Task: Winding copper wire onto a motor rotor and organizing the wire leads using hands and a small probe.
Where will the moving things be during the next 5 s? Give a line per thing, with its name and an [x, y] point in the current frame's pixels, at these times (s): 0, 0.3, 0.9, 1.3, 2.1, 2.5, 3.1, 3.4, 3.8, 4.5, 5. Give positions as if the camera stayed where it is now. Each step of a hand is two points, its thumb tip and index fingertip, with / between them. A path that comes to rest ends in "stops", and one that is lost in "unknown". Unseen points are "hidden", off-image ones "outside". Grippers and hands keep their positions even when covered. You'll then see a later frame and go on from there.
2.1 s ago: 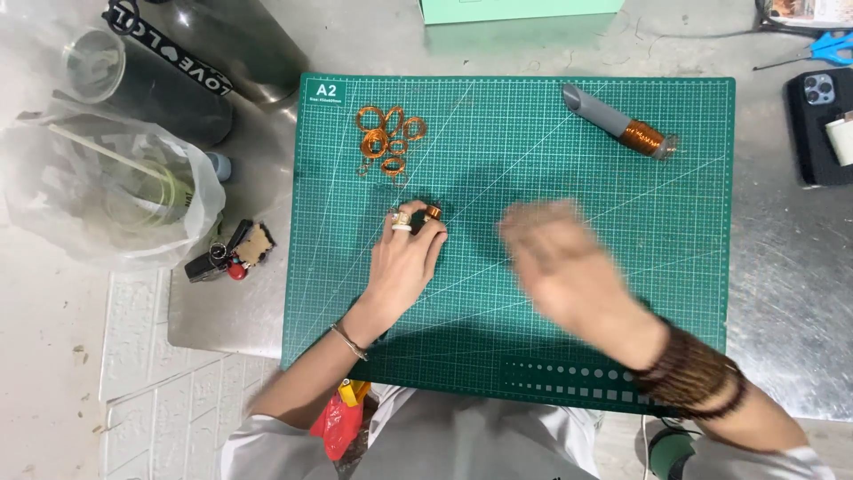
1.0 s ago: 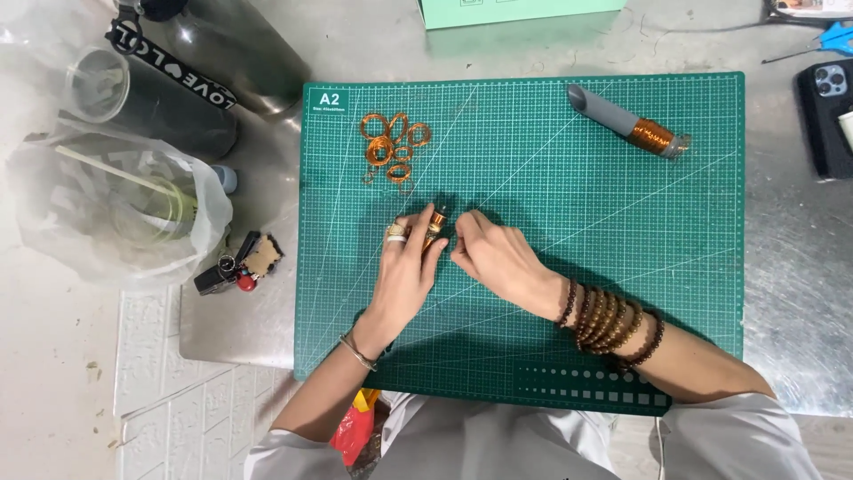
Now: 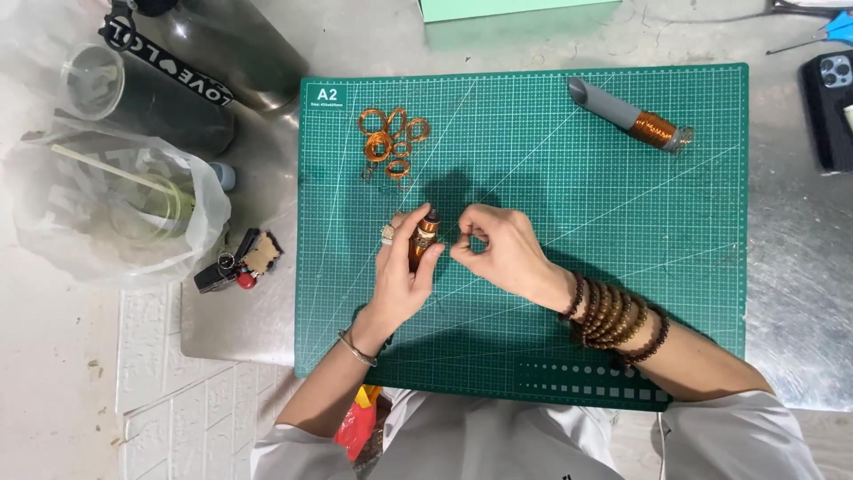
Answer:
copper-wound motor rotor: [421, 243] [419, 242] [387, 251] [360, 262] [309, 251] [286, 245] [262, 243] [280, 232] [289, 220] [424, 209] [414, 214]
thin copper wire strand: [446, 245] [451, 240] [455, 238] [459, 241] [465, 223] [471, 215] [476, 208] [501, 204] [520, 200] [543, 212] [560, 222]
left hand: [437, 242]/[428, 207] [434, 243]/[423, 208] [405, 254]/[389, 219] [377, 264]/[358, 230] [327, 252]/[304, 215] [303, 244]/[275, 209] [274, 240]/[245, 207] [295, 229]/[275, 198] [304, 216]/[285, 185] [424, 229]/[448, 192] [557, 234]/[557, 213]
right hand: [467, 237]/[469, 240] [483, 223]/[481, 228] [525, 211]/[526, 214] [562, 204]/[566, 208] [622, 184]/[634, 192] [655, 178]/[661, 187] [675, 172]/[683, 184] [680, 174]/[690, 185] [707, 180]/[710, 194] [585, 201]/[587, 204] [565, 212]/[564, 220]

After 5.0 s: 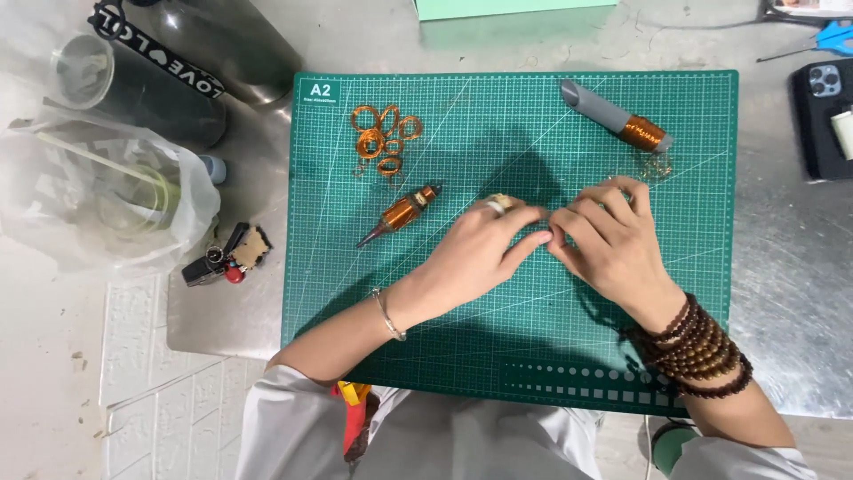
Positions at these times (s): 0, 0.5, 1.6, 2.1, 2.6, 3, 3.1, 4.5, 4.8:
thin copper wire strand: [549, 224] [562, 226] [584, 228] [576, 232] [573, 223] [567, 220] stops
left hand: [546, 235]/[546, 215] [546, 226]/[557, 227] [565, 235]/[580, 226] [560, 233]/[573, 232] [551, 223]/[563, 218] [546, 220]/[554, 210] [548, 222]/[553, 211] [543, 205]/[548, 202] [550, 213]/[558, 214]
right hand: [554, 214]/[553, 221] [569, 221]/[569, 222] [590, 235]/[585, 228] [584, 236]/[585, 232] [593, 228]/[586, 223] [620, 215]/[602, 217] [618, 217]/[600, 218] [564, 257]/[535, 258] [575, 228]/[573, 205]

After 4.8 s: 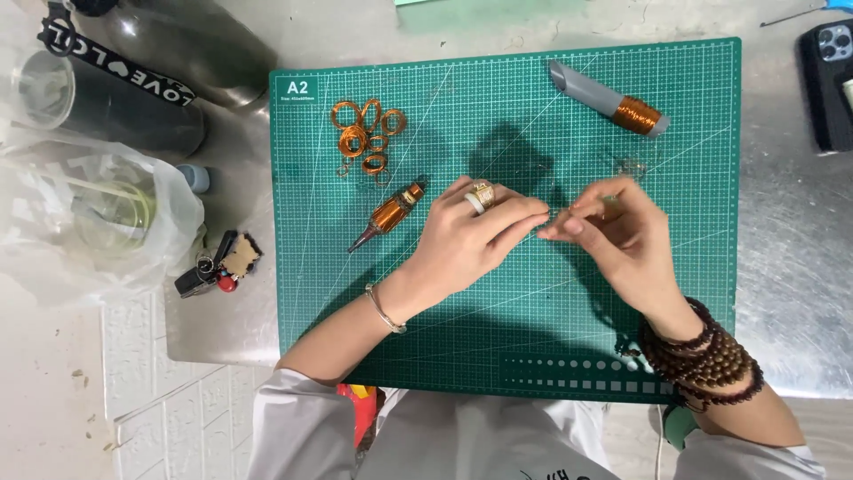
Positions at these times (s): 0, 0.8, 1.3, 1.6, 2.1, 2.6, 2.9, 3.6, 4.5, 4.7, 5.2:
thin copper wire strand: [550, 220] [559, 227] [562, 215] [558, 236] [561, 256] [557, 262] [556, 269] [562, 237] [550, 237] [554, 236] [570, 206]
left hand: [538, 211]/[546, 212] [542, 227]/[547, 226] [543, 229]/[540, 224] [548, 239]/[548, 237] [544, 244]/[550, 257] [540, 251]/[546, 264] [542, 257]/[541, 260] [533, 238]/[532, 235] [535, 233]/[543, 230] [538, 233]/[544, 234] [518, 220]/[516, 214]
right hand: [566, 224]/[563, 200] [574, 216]/[566, 212] [578, 230]/[595, 176] [568, 250]/[565, 233] [565, 258]/[561, 260] [562, 269]/[561, 275] [568, 248]/[566, 267] [595, 219]/[598, 232] [555, 243]/[548, 230] [560, 235]/[551, 240] [623, 198]/[617, 205]

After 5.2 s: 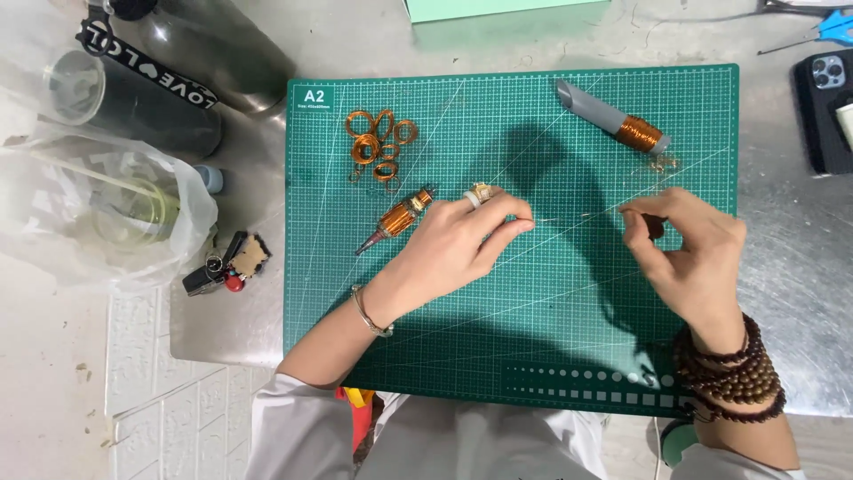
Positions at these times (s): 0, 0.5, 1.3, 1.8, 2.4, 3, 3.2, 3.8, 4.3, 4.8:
thin copper wire strand: [577, 216] [556, 240] [553, 263] [551, 266] [559, 250] [575, 245] [575, 245] [573, 235] [565, 221] [561, 208]
left hand: [528, 226]/[525, 221] [545, 238]/[545, 240] [539, 240]/[532, 246] [524, 245]/[504, 264] [509, 234]/[494, 260] [499, 236]/[487, 257] [497, 238]/[487, 259] [483, 227]/[471, 246] [467, 208]/[447, 231] [449, 200]/[433, 225]
right hand: [627, 210]/[621, 216] [563, 241]/[553, 240] [561, 248]/[564, 248] [582, 236]/[583, 241] [605, 213]/[613, 218] [650, 202]/[659, 199] [653, 201]/[660, 196] [662, 195]/[671, 194] [667, 196]/[670, 193] [681, 188]/[692, 186]

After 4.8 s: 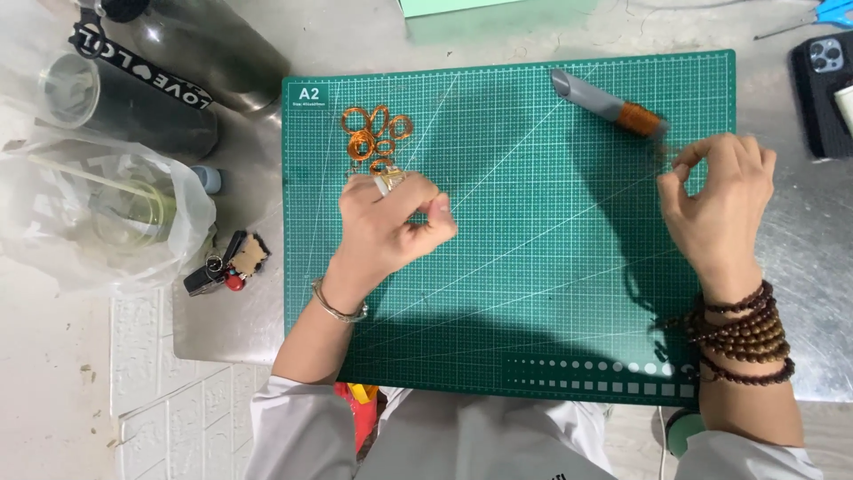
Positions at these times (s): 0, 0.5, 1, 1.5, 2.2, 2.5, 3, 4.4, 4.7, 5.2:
thin copper wire strand: [556, 197] [549, 181] [563, 166] [524, 203] [547, 222] [574, 213] [551, 244] [514, 243] [509, 230] [536, 239]
left hand: [441, 190]/[426, 216] [419, 181]/[412, 204] [407, 179]/[421, 170] [487, 219]/[497, 204] [465, 257]/[472, 247] [474, 257]/[472, 260] [547, 259]/[546, 237] [435, 260]/[443, 254] [415, 242]/[420, 241] [481, 329]/[505, 244]
right hand: [678, 174]/[689, 171] [685, 168]/[697, 169] [738, 152]/[747, 148] [561, 255]/[572, 185] [629, 201]/[619, 201] [676, 180]/[675, 178] [553, 252]/[553, 245] [595, 238]/[593, 237] [603, 232]/[599, 228] [558, 242]/[558, 234]

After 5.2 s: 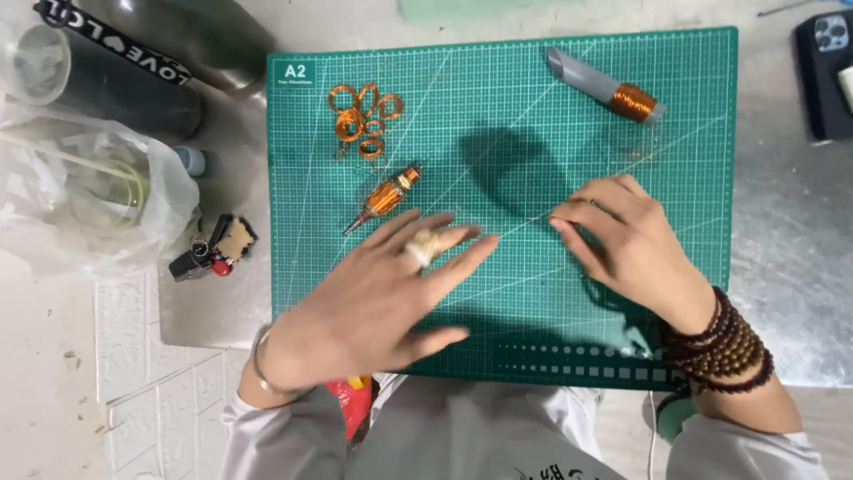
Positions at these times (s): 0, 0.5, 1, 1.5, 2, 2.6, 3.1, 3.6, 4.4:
thin copper wire strand: [530, 224] [553, 215] [550, 215] [570, 218] [578, 228] [574, 228] [564, 217] [544, 216] [559, 205]
left hand: [472, 316]/[497, 229] [535, 218]/[529, 222] [522, 215]/[523, 215] [507, 228]/[514, 204] [570, 225]/[571, 218] [563, 212]/[565, 211] [559, 210]/[561, 203] [527, 180]/[539, 180] [540, 185]/[542, 193]
right hand: [553, 227]/[553, 219] [568, 229]/[567, 217] [574, 228]/[573, 216] [580, 232]/[573, 217] [595, 232]/[587, 211] [590, 233]/[583, 222] [563, 251]/[562, 241] [562, 234]/[550, 236] [568, 207]/[556, 195]

